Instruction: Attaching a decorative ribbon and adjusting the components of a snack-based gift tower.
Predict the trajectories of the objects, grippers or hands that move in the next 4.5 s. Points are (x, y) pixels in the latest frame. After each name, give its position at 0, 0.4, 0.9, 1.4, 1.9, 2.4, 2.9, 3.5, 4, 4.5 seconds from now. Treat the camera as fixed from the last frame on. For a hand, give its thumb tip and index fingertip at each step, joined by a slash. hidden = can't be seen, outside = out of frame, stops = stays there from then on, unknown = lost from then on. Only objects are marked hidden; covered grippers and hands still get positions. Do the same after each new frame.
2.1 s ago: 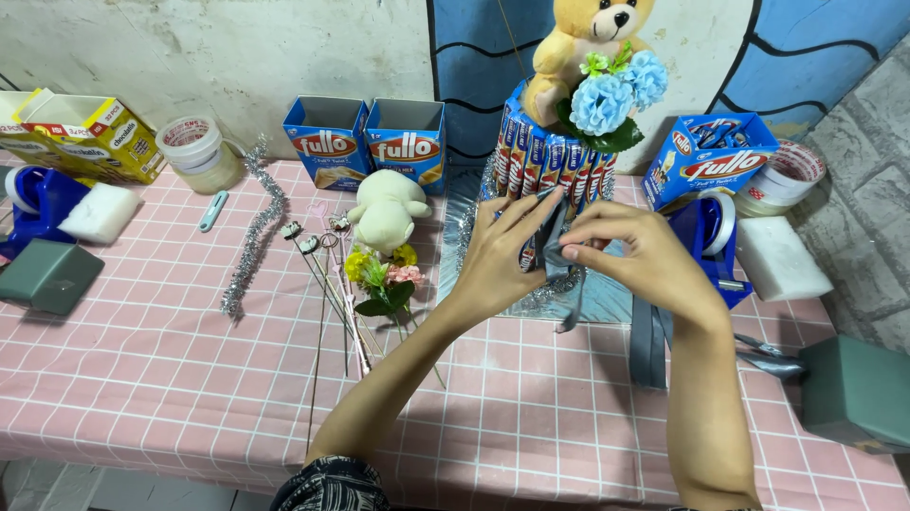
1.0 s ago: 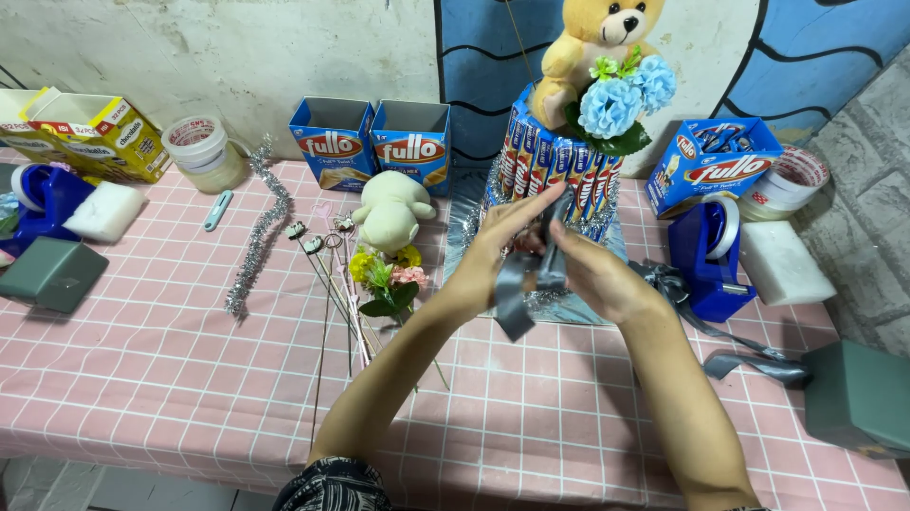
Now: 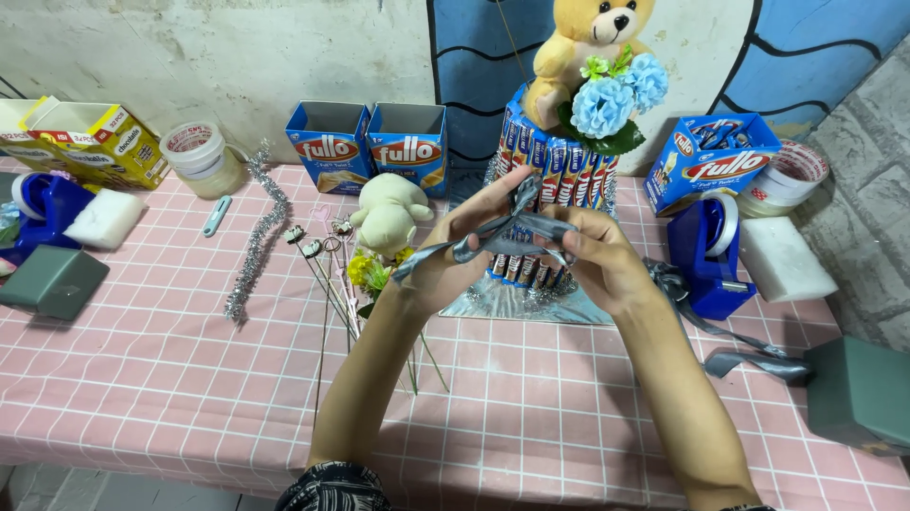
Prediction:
grey satin ribbon: (512, 231) (516, 239) (522, 247) (546, 271) (542, 276) (556, 263) (553, 228) (544, 225) (550, 229) (560, 249)
left hand: (477, 242)/(529, 166) (527, 267)/(509, 152) (536, 268)/(502, 156) (559, 285)/(544, 182) (561, 282)/(551, 194) (574, 288)/(563, 194) (568, 283)/(556, 193) (557, 270)/(543, 193) (563, 285)/(539, 196) (577, 295)/(563, 207)
right hand: (562, 234)/(566, 254) (545, 263)/(549, 278) (567, 300)/(587, 295) (588, 276)/(563, 274) (559, 309)/(544, 294) (607, 334)/(614, 311) (567, 204)/(567, 194) (558, 199)/(554, 193) (570, 198)/(560, 198) (571, 227)/(572, 197)

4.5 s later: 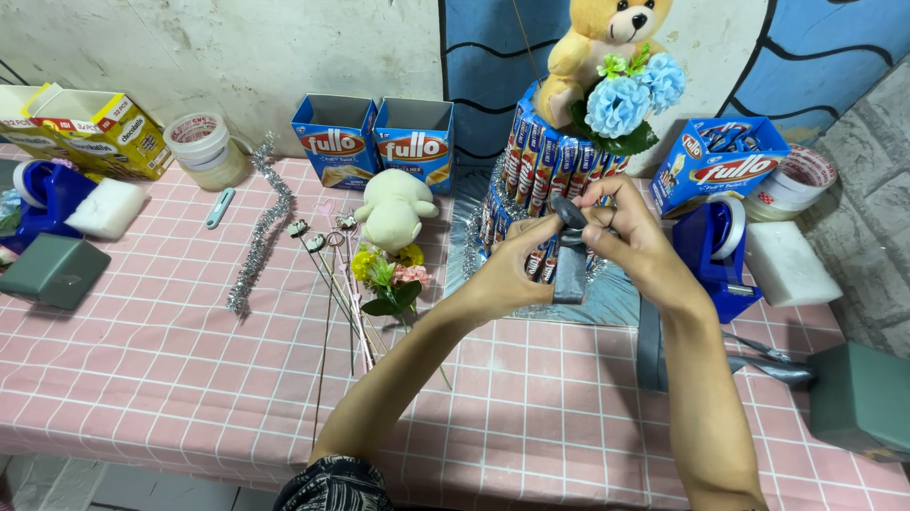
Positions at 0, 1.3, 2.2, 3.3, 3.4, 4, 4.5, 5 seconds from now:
grey satin ribbon: (570, 248) (542, 236) (561, 240) (553, 237) (552, 237) (546, 236) (547, 240) (557, 236)
left hand: (587, 295)/(574, 206) (564, 250)/(520, 154) (548, 276)/(560, 185) (572, 272)/(551, 176) (569, 267)/(546, 175) (564, 266)/(546, 175) (564, 257)/(547, 170) (555, 257)/(558, 183)
right hand: (583, 226)/(585, 196) (580, 263)/(562, 267) (695, 191)/(681, 218) (570, 246)/(558, 234) (571, 246)/(555, 234) (585, 249)/(552, 236) (571, 247)/(547, 226) (592, 247)/(564, 211)

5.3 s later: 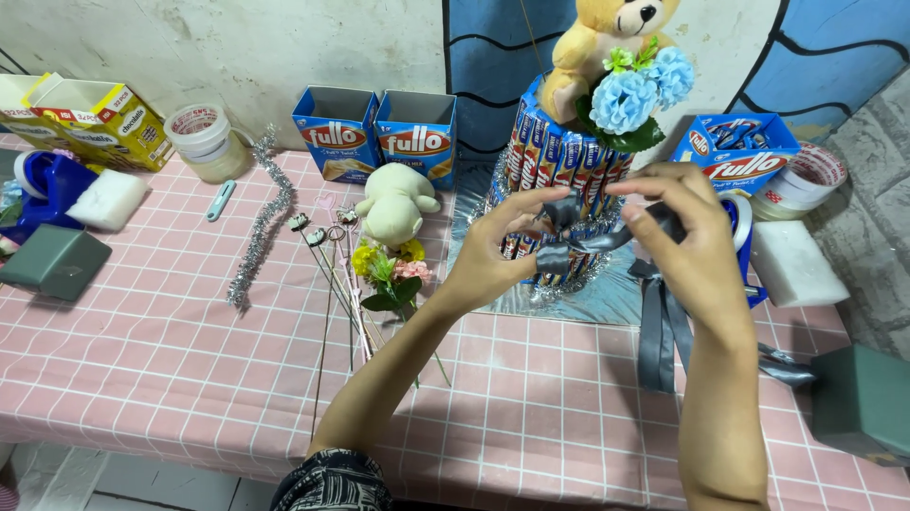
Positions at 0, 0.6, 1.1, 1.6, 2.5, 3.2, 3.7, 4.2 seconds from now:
grey satin ribbon: (572, 238) (554, 240) (550, 242) (543, 248) (513, 210) (535, 246) (537, 253) (569, 226)
left hand: (558, 255)/(563, 196) (547, 232)/(569, 194) (551, 233)/(567, 189) (545, 231)/(565, 189) (517, 197)/(522, 169) (552, 291)/(527, 143) (555, 299)/(519, 160) (536, 263)/(558, 186)
right hand: (626, 204)/(612, 190) (571, 231)/(576, 221) (567, 233)/(571, 220) (565, 237)/(567, 213) (572, 238)/(608, 158) (564, 241)/(544, 253) (549, 255)/(540, 249) (587, 215)/(585, 204)

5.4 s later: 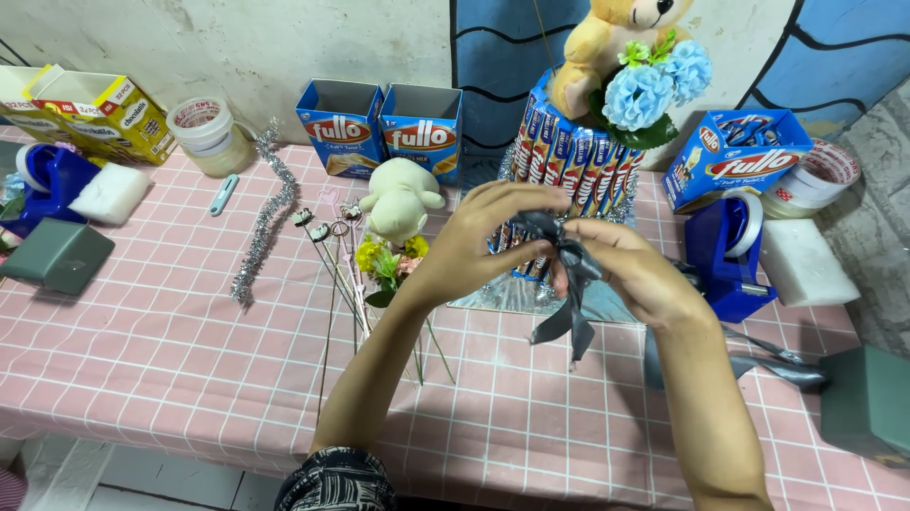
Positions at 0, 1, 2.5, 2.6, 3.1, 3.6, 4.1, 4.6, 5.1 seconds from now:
grey satin ribbon: (564, 250) (544, 229) (549, 218) (553, 217) (552, 229) (483, 182) (530, 208) (567, 201) (577, 227)
left hand: (554, 247)/(569, 201) (532, 216)/(534, 198) (546, 211)/(539, 204) (547, 213)/(539, 200) (541, 220)/(533, 203) (462, 162)/(449, 158) (519, 192)/(508, 181) (512, 189)/(558, 179) (536, 219)/(562, 196)
right hand: (565, 247)/(546, 248) (563, 247)/(550, 236) (555, 224)/(554, 220) (557, 220)/(557, 218) (553, 245)/(545, 255) (542, 305)/(514, 259) (570, 223)/(569, 201) (567, 217)/(578, 186) (602, 202)/(598, 185)

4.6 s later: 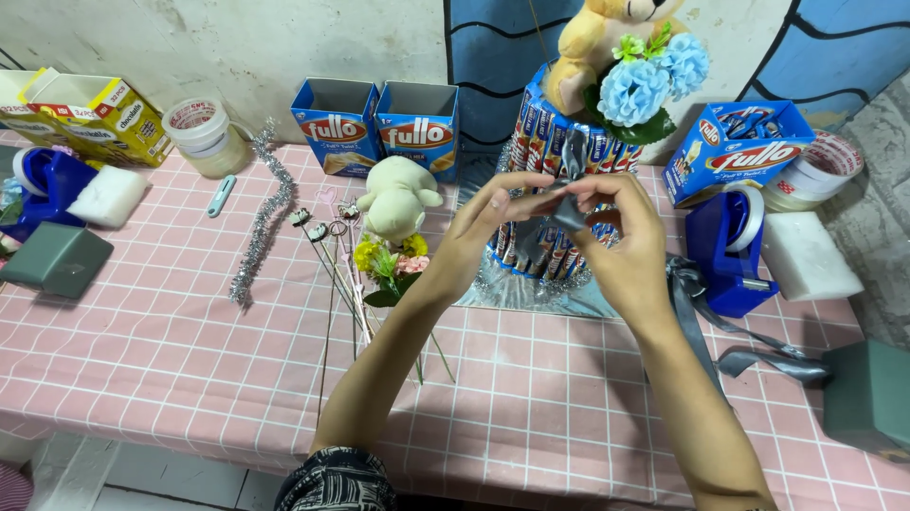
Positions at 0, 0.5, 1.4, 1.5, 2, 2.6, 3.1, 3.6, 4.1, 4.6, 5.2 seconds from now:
grey satin ribbon: (562, 199) (572, 226) (547, 218) (550, 220) (546, 223) (546, 227) (560, 230) (522, 207) (428, 159) (474, 178) (505, 205)
left hand: (505, 188)/(552, 177) (529, 218)/(556, 194) (538, 215)/(536, 192) (540, 215)/(541, 195) (539, 221)/(539, 210) (543, 221)/(545, 213) (548, 233)/(543, 234) (521, 194)/(514, 181) (400, 139)/(391, 138) (458, 161)/(442, 157) (495, 170)/(483, 164)
right hand: (563, 215)/(573, 184) (598, 199)/(594, 182) (562, 225)/(558, 216) (557, 224)/(555, 215) (555, 226)/(550, 221) (560, 238)/(556, 235) (555, 240)/(544, 229) (556, 230)/(544, 235) (545, 256)/(533, 251) (531, 255)/(533, 197) (516, 283)/(485, 289)

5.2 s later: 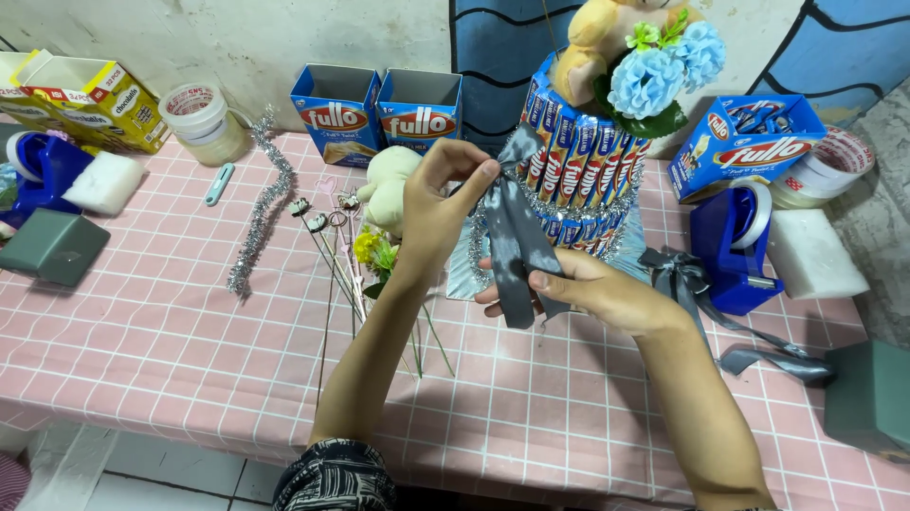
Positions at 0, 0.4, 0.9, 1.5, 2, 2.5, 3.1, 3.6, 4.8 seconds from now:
grey satin ribbon: (510, 199) (485, 188) (466, 182) (547, 220) (554, 215) (540, 218) (548, 228) (552, 230) (555, 237)
left hand: (500, 162)/(488, 156) (469, 144)/(456, 141) (441, 137)/(429, 134) (531, 209)/(540, 174) (544, 214)/(549, 188) (537, 205)/(537, 197) (547, 221)/(550, 210) (551, 224)/(553, 211) (554, 231)/(555, 221)
right hand: (520, 279)/(488, 285) (523, 279)/(493, 275) (513, 275)/(488, 298) (558, 219)/(556, 217) (565, 215)/(564, 216) (547, 222)/(546, 219) (557, 221)/(551, 192) (567, 227)/(560, 207) (564, 239)/(556, 188)

